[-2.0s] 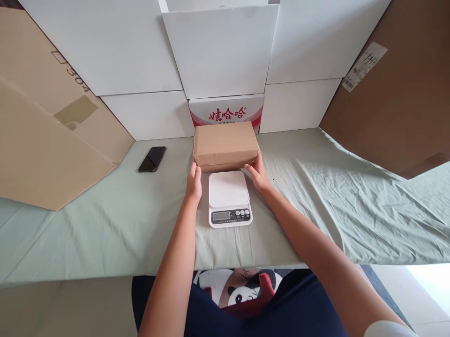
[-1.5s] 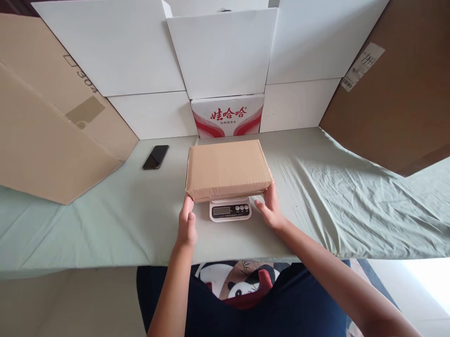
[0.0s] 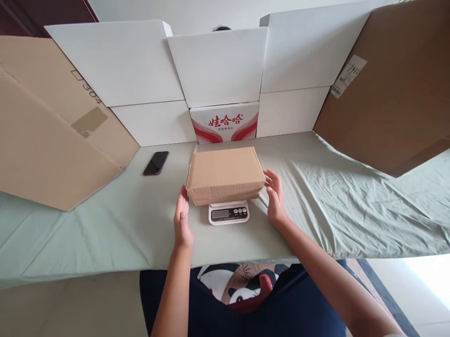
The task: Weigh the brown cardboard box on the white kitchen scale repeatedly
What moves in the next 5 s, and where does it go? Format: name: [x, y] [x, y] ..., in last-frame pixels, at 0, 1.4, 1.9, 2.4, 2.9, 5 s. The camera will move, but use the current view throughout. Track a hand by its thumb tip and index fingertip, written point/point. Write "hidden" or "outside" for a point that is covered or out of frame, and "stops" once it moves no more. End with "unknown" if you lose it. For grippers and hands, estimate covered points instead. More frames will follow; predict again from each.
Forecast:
small brown cardboard box: [226, 175] [225, 153] stops
left hand: [182, 211]/[182, 189] [201, 165]/[201, 159] [196, 166]/[194, 159] stops
right hand: [267, 186]/[266, 172] [243, 159]/[250, 144] [250, 157]/[255, 145] [250, 157]/[252, 147] [249, 158]/[251, 147] [249, 158]/[246, 148]

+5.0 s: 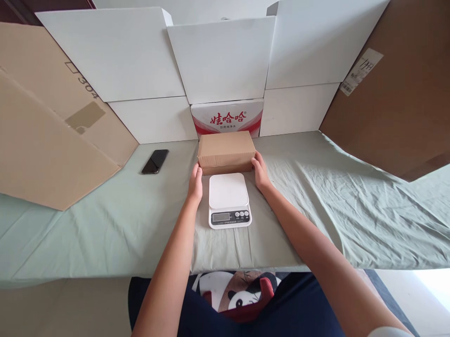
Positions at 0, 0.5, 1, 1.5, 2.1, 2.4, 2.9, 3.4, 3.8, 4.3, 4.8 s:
small brown cardboard box: [226, 153] [227, 152] [227, 152] [228, 154] [231, 176] stops
right hand: [253, 158]/[249, 148] [253, 158]/[249, 148] [248, 159]/[250, 144] [254, 179]/[265, 154] [259, 201]/[267, 173] [259, 202]/[266, 173] [260, 200]/[269, 173] [263, 196]/[270, 172] [264, 197]/[268, 171] [264, 197]/[267, 172] [263, 194]/[267, 170]

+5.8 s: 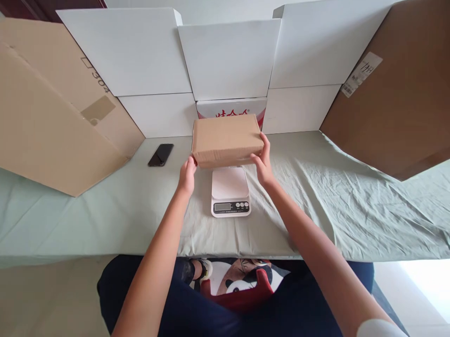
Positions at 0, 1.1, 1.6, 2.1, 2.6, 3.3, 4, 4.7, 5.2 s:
small brown cardboard box: [227, 140] [228, 147] [229, 163] [230, 168] [230, 170] [231, 170] [230, 169] [229, 150] [229, 150]
left hand: [191, 158]/[201, 153] [198, 161]/[205, 155] [195, 198]/[198, 179] [193, 202]/[197, 183] [194, 202]/[198, 183] [193, 203]/[193, 182] [195, 201]/[196, 180] [199, 160]/[203, 153] [193, 161]/[201, 157]
right hand: [250, 157]/[259, 135] [245, 158]/[253, 142] [250, 189]/[267, 161] [256, 189]/[266, 166] [259, 186]/[265, 167] [264, 185]/[273, 163] [260, 183]/[265, 163] [249, 157]/[255, 142] [252, 160]/[258, 149]

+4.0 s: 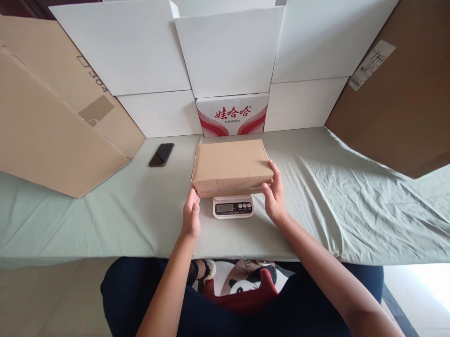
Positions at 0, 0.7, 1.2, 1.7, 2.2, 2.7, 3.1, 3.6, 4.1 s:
small brown cardboard box: [231, 168] [231, 148] [231, 149] [227, 140] [231, 166] stops
left hand: [196, 202]/[197, 180] [200, 159]/[204, 152] [194, 160]/[202, 156] [193, 160]/[201, 152] [191, 204]/[196, 185] [193, 202]/[196, 186] [194, 202]/[197, 185] [193, 201]/[194, 183] [197, 202]/[199, 184]
right hand: [264, 183]/[269, 161] [251, 155]/[258, 140] [254, 159]/[260, 146] [247, 163]/[256, 141] [260, 193]/[272, 165] [260, 188]/[269, 164] [262, 186]/[270, 164] [266, 184]/[275, 163] [262, 185]/[273, 162]

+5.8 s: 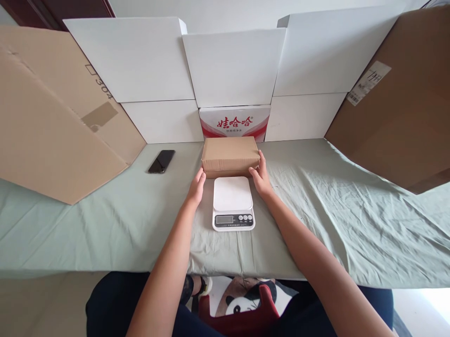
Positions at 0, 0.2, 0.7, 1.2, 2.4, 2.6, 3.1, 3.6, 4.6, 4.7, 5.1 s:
small brown cardboard box: [231, 156] [232, 151] [233, 173] [234, 179] [236, 179] [235, 174] [232, 153] [232, 156] [233, 179] stops
left hand: [203, 172]/[205, 164] [206, 177]/[205, 162] [189, 213]/[197, 189] [186, 217]/[195, 195] [193, 215]/[198, 192] [191, 204]/[198, 183] [201, 166]/[209, 163] [195, 164]/[201, 158] [190, 215]/[198, 192] stops
right hand: [250, 167]/[259, 150] [253, 169]/[265, 148] [259, 201]/[275, 175] [263, 200]/[273, 177] [270, 197]/[271, 176] [267, 188]/[270, 165] [254, 161]/[259, 147] [258, 161]/[262, 150] [262, 199]/[266, 174] [262, 199]/[267, 174] [263, 203]/[266, 179]

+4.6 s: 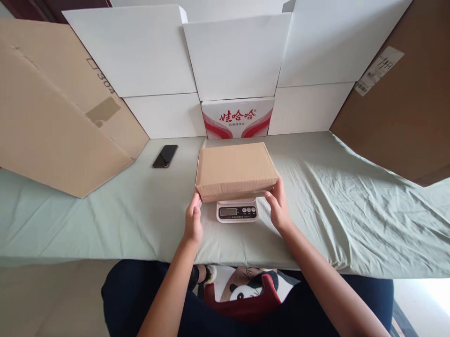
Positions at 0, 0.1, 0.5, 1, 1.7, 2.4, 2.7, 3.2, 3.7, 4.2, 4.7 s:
small brown cardboard box: [236, 171] [237, 171] [237, 172] [237, 171] [237, 172] [234, 146] [231, 150] [233, 150] stops
left hand: [194, 206]/[201, 185] [195, 204]/[202, 184] [197, 205]/[203, 183] [197, 205]/[202, 183] [194, 206]/[200, 183] [204, 164]/[206, 154] [204, 161]/[208, 155] stops
right hand: [265, 191]/[269, 167] [265, 191]/[270, 167] [266, 194]/[269, 172] [267, 194]/[269, 173] [272, 194]/[274, 173] [258, 162]/[267, 141] [253, 160]/[259, 144] [256, 159]/[262, 145] [255, 161]/[260, 147] [252, 162]/[258, 146] [252, 162]/[256, 148]

